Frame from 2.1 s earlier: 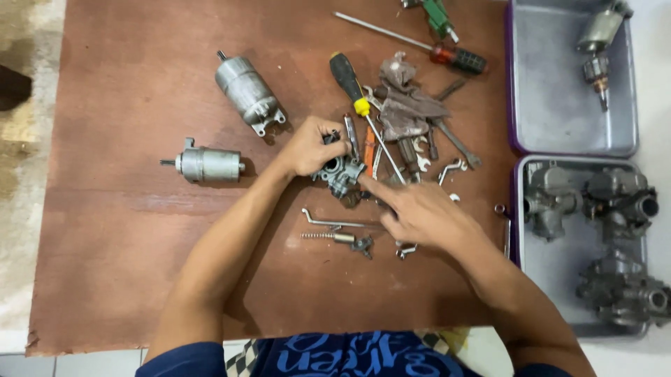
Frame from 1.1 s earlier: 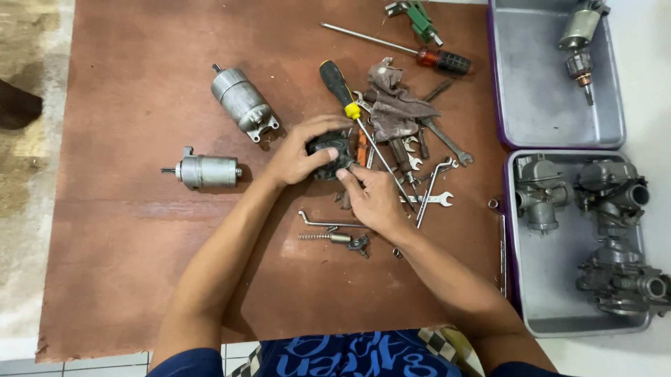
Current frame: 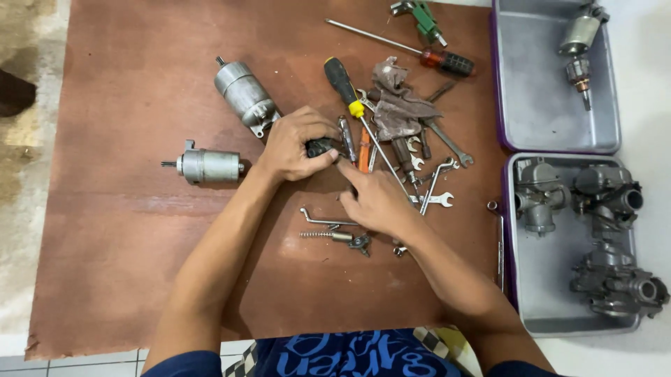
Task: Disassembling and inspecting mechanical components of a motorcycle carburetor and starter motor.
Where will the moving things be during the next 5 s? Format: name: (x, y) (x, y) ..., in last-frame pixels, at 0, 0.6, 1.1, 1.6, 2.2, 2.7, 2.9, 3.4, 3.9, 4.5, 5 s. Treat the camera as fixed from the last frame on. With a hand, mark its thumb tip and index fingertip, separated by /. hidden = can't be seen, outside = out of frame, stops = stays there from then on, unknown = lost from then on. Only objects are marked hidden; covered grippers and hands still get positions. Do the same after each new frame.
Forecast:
dirty brownish rag: (399, 103) (399, 103) (399, 103) (399, 103) (399, 103) (403, 103) (400, 135) (399, 134) (399, 134) (379, 150) (366, 151)
right hand: (347, 195)/(336, 167) (352, 195)/(339, 166) (349, 197)/(341, 158) (349, 187)/(346, 170) (415, 85)/(431, 67) (418, 123)/(415, 112) (422, 164)/(412, 151) (450, 127)/(459, 99) (441, 125)/(444, 118) (382, 166)/(368, 159) (351, 159)/(354, 149)

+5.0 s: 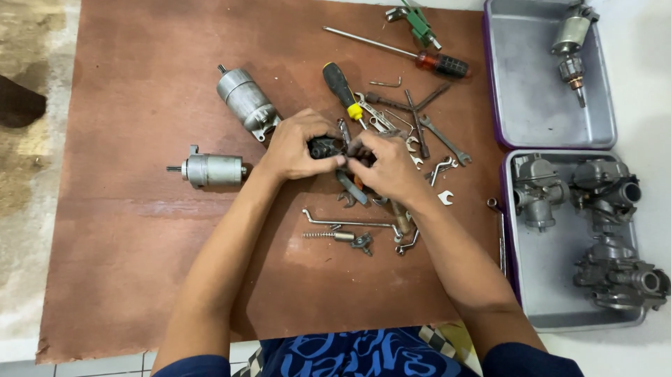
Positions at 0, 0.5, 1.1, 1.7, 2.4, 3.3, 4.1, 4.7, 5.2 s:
dirty brownish rag: (363, 155) (376, 151) (373, 150) (374, 150) (376, 149) (376, 149) (364, 160) hidden hidden
small brown-handled screwdriver: (396, 164) (396, 164) (385, 169) (375, 174) (374, 171) (385, 179) (353, 179) stops
left hand: (344, 162)/(335, 141) (341, 160)/(335, 140) (340, 159)/(335, 140) (341, 159)/(336, 141) (340, 141)/(334, 143) (342, 141)/(335, 143) (339, 137)/(330, 144) (347, 142)/(335, 146) (341, 143)/(336, 146)
right hand: (348, 163)/(351, 154) (417, 118)/(418, 113) (423, 153)/(434, 132) (390, 182)/(397, 164) (383, 181)/(391, 166) (396, 186)/(406, 174) (370, 181)/(365, 166) (351, 178)/(356, 171) (358, 180)/(366, 180)

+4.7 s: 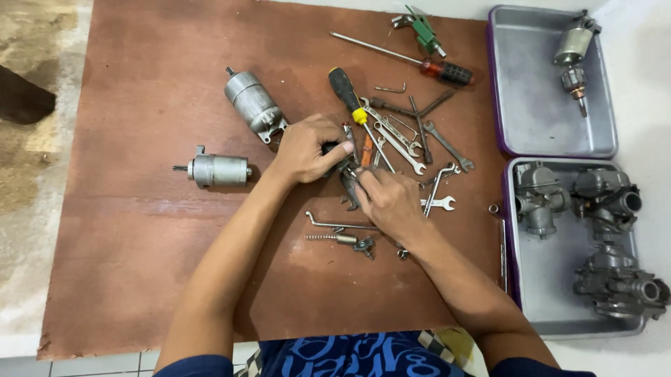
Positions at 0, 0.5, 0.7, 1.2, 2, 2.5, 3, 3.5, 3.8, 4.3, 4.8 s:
dirty brownish rag: hidden hidden hidden hidden hidden (374, 195) (414, 173) (421, 165) (420, 160) (428, 162) (428, 162)
small brown-handled screwdriver: (356, 175) (360, 177) (359, 181) (368, 183) (374, 185) (383, 193) (433, 148) (447, 143) stops
grey sandpaper strip: (351, 193) (351, 193) (351, 193) (351, 193) (351, 193) (351, 193) (377, 197) (401, 202) (393, 205) (389, 174) (359, 156)
left hand: (353, 146)/(341, 151) (347, 147)/(342, 150) (350, 152)/(343, 152) (348, 150)/(343, 150) (347, 151)/(345, 150) (346, 151)/(343, 149) (337, 139)/(338, 141) (336, 136)/(335, 144) stops
right hand: (356, 182)/(361, 176) (363, 185)/(371, 185) (354, 184)/(361, 181) (363, 187)/(369, 192) (367, 187)/(371, 186) (373, 197)/(380, 193) (428, 157)/(436, 150) (417, 191)/(410, 172) (401, 204)/(399, 197) (374, 168)/(376, 166) (346, 158)/(351, 150)

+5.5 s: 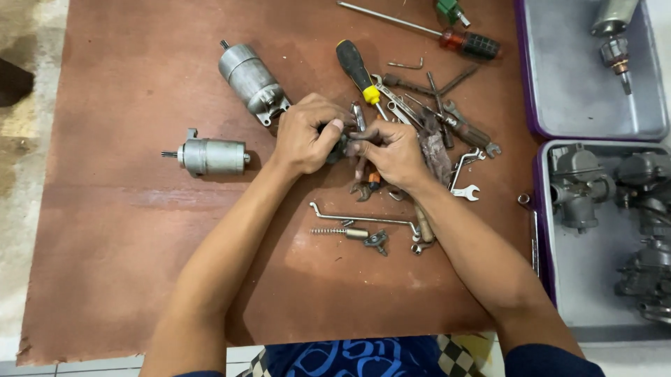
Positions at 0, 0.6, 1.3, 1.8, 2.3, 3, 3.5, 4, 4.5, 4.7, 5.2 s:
grey sandpaper strip: (362, 137) (364, 139) (362, 145) (361, 156) (364, 150) (376, 159) (368, 140) (362, 138) (364, 141) (363, 142) (376, 129)
left hand: (340, 123)/(342, 130) (338, 116)/(347, 126) (334, 116)/(346, 127) (333, 116)/(346, 126) (332, 117)/(347, 127) (331, 113)/(349, 124) (328, 106)/(347, 113) (324, 105)/(345, 109) (320, 106)/(341, 110) stops
right hand: (352, 145)/(355, 144) (348, 148)/(352, 139) (344, 160)/(348, 143) (345, 148)/(347, 142) (349, 159)/(349, 142) (362, 149)/(361, 140) (366, 125)/(364, 127) (356, 120)/(362, 125) (359, 119)/(362, 125) (359, 122)/(359, 118) (372, 121)/(371, 110)

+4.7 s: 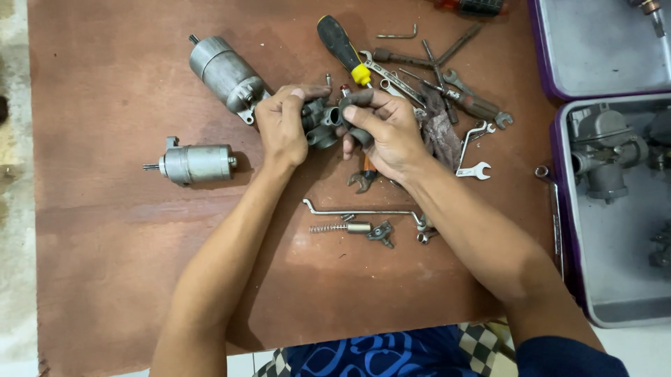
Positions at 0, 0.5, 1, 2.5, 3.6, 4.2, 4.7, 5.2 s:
grey sandpaper strip: (356, 128) (369, 112) (356, 118) (356, 129) (355, 134) (353, 137) (352, 140) (350, 144)
left hand: (300, 92)/(328, 93) (301, 91)/(329, 92) (300, 93)/(327, 93) (298, 96)/(327, 97) (301, 100)/(328, 102) (302, 100)/(327, 103) (299, 102)/(326, 102) (305, 105)/(330, 103)
right hand: (349, 107)/(348, 102) (362, 105)/(359, 93) (350, 110)/(350, 109) (347, 115)/(348, 114) (346, 109)/(349, 117) (344, 111)/(348, 118) (340, 116)/(347, 120) (338, 113)/(350, 121)

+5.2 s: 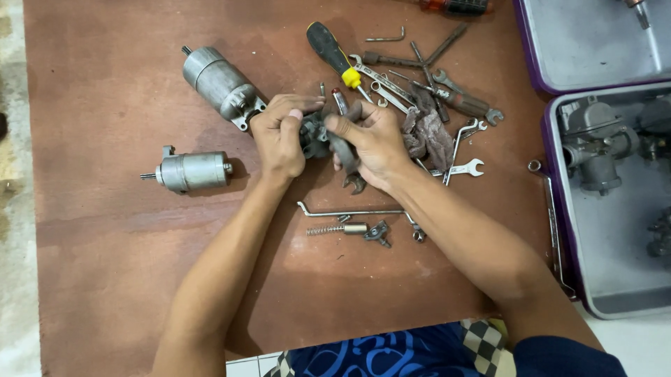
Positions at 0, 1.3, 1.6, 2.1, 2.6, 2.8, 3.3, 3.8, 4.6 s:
grey sandpaper strip: (343, 147) (342, 144) (358, 142) (340, 145) (344, 151) (338, 149) (343, 158) (378, 146) (359, 159)
left hand: (296, 111)/(321, 108) (282, 104)/(313, 101) (282, 103)/(312, 100) (284, 105)/(314, 102) (284, 105)/(313, 102) (285, 106)/(315, 103) (288, 109)/(315, 105) (283, 102)/(312, 100) (284, 105)/(312, 101)
right hand: (329, 117)/(343, 125) (344, 109)/(343, 101) (345, 117)/(339, 102) (335, 122)/(333, 112) (330, 126)/(329, 112) (332, 119)/(329, 112) (327, 133)/(330, 113) (369, 137)/(345, 118) (354, 149)/(317, 117)

